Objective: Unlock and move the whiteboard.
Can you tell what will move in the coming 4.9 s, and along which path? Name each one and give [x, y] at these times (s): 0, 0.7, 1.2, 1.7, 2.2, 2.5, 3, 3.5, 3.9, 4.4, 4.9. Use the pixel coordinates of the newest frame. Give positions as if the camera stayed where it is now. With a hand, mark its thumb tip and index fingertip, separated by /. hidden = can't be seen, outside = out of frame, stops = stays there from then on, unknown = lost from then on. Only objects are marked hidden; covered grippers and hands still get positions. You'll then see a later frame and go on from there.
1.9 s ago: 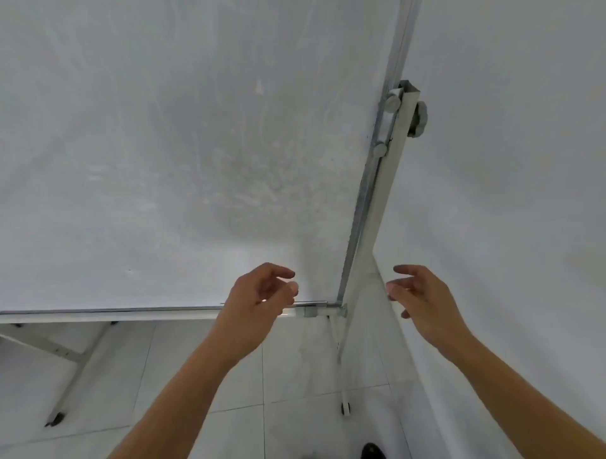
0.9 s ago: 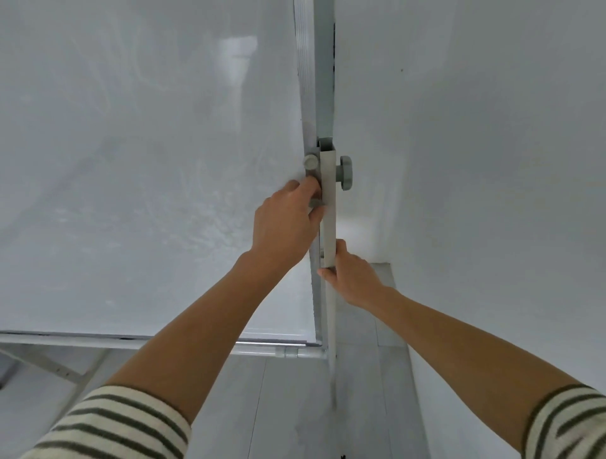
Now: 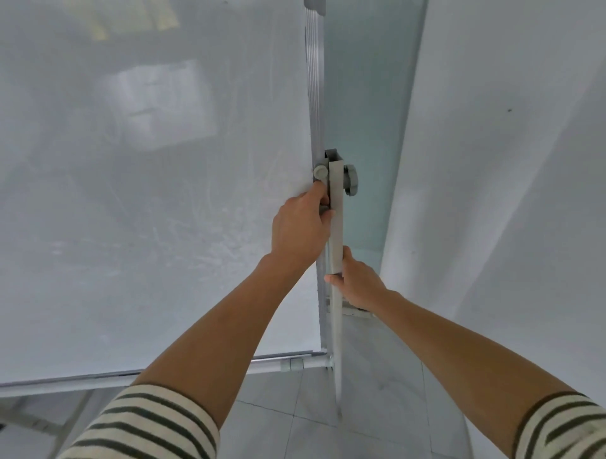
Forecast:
rolling whiteboard on stand: [156, 185] [142, 166] [138, 232] [138, 232] [138, 232] [138, 232] [138, 232] outside outside outside outside
left hand: [327, 207]/[324, 203] [294, 172]/[286, 162] [96, 388]/[86, 382] outside outside outside outside outside outside outside outside
right hand: [326, 274]/[333, 253] [306, 240]/[317, 243] [214, 334]/[215, 328] [16, 420]/[20, 406] outside outside outside outside outside outside outside

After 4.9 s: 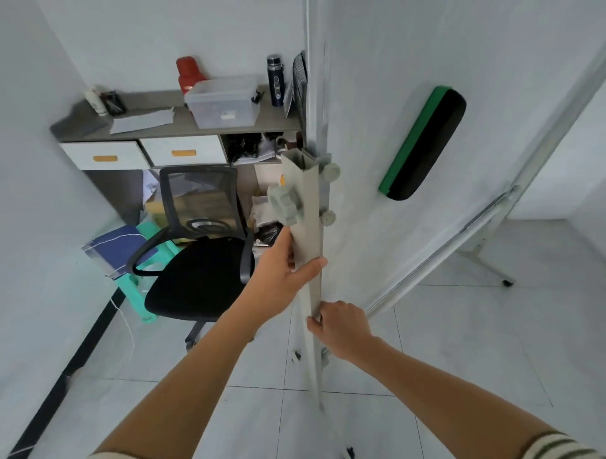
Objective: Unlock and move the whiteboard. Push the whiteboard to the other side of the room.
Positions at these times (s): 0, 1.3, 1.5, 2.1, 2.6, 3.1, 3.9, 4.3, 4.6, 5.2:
rolling whiteboard on stand: [436, 175] [413, 174] [413, 174] [413, 174] [413, 174] [413, 174] [413, 174] [434, 127] [437, 132] [350, 167]
left hand: [326, 258]/[312, 233] outside outside [587, 309]/[587, 308] outside [564, 172]/[571, 164] [550, 81]/[542, 84] [589, 20]/[585, 15] [567, 17]/[573, 10] [517, 39]/[523, 21]
right hand: [307, 313]/[322, 317] outside outside outside outside outside [519, 111]/[520, 104] [546, 104]/[519, 105] [542, 112]/[524, 116] [498, 136]/[486, 138]

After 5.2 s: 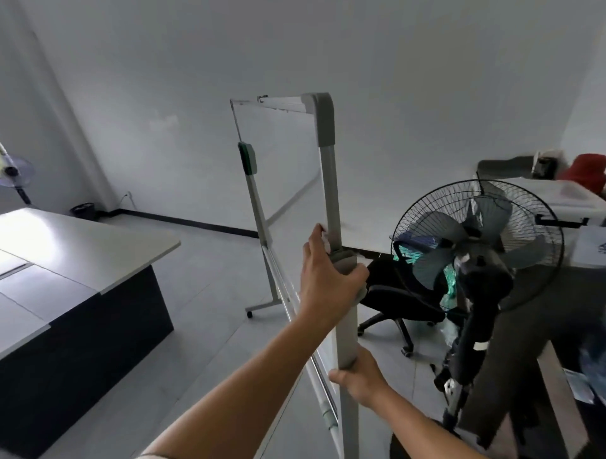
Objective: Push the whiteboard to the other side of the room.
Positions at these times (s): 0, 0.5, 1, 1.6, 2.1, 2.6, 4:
rolling whiteboard on stand: [289, 203] [269, 188] [260, 174] [253, 162] [242, 159] [235, 152] [185, 148]
left hand: [366, 269]/[331, 222] [310, 202]/[297, 190] [288, 173]/[276, 166] [276, 154]/[267, 149] [269, 148]/[261, 144] [263, 141]/[255, 138] [216, 138]/[210, 134]
right hand: [329, 376]/[334, 359] [297, 283]/[299, 271] [281, 235]/[283, 226] [272, 204]/[273, 201] [268, 192]/[266, 187] [262, 182]/[261, 181] [218, 166]/[218, 166]

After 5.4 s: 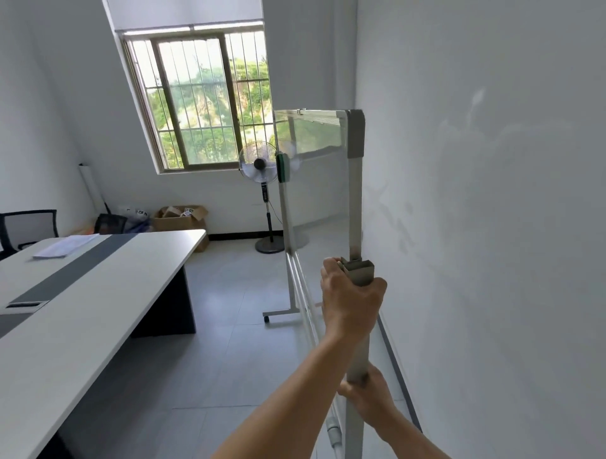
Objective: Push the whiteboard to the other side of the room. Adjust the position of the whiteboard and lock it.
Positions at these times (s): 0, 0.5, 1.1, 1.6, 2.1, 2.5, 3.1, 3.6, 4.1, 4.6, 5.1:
rolling whiteboard on stand: [320, 218] [315, 183] [319, 162] [313, 155] [308, 150] [300, 148] [287, 146] [284, 142] [278, 142] [275, 143] [270, 148]
left hand: [380, 281]/[355, 267] [355, 211]/[340, 207] [350, 177]/[339, 178] [348, 166]/[337, 166] [339, 158]/[330, 158] [330, 156]/[322, 155] [318, 151]/[311, 151] [316, 145]/[308, 145] [315, 142]/[311, 143] [314, 141]/[311, 141] [307, 149]/[305, 149]
right hand: [337, 389]/[343, 377] [331, 291]/[334, 287] [334, 239]/[334, 237] [337, 215]/[339, 211] [331, 197]/[331, 196] [324, 188]/[324, 190] [313, 180]/[311, 182] [310, 174]/[308, 174] [312, 170]/[311, 169] [311, 169]/[311, 168] [313, 174]/[316, 177]

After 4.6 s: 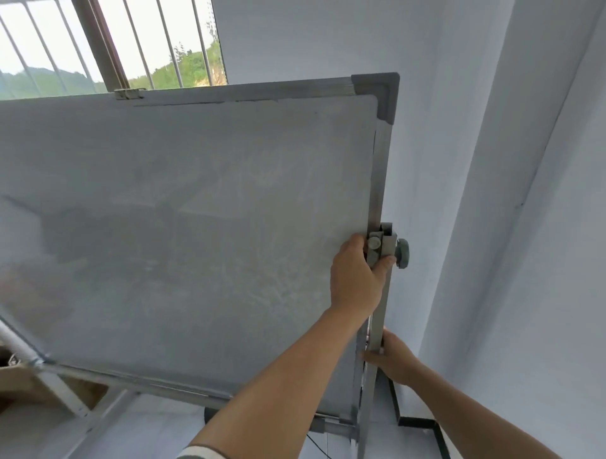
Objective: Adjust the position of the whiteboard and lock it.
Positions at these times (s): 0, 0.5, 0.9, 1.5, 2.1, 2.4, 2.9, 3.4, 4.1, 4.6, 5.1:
rolling whiteboard on stand: [180, 246] [184, 238] [215, 246] [215, 246] [215, 246] [215, 246] [215, 246] outside outside outside outside
left hand: [391, 255]/[376, 250] [346, 280]/[335, 272] outside outside outside outside outside outside outside outside outside
right hand: [360, 356]/[360, 341] [363, 358]/[375, 364] [325, 449]/[324, 444] outside [23, 402]/[26, 400] outside outside outside outside outside outside

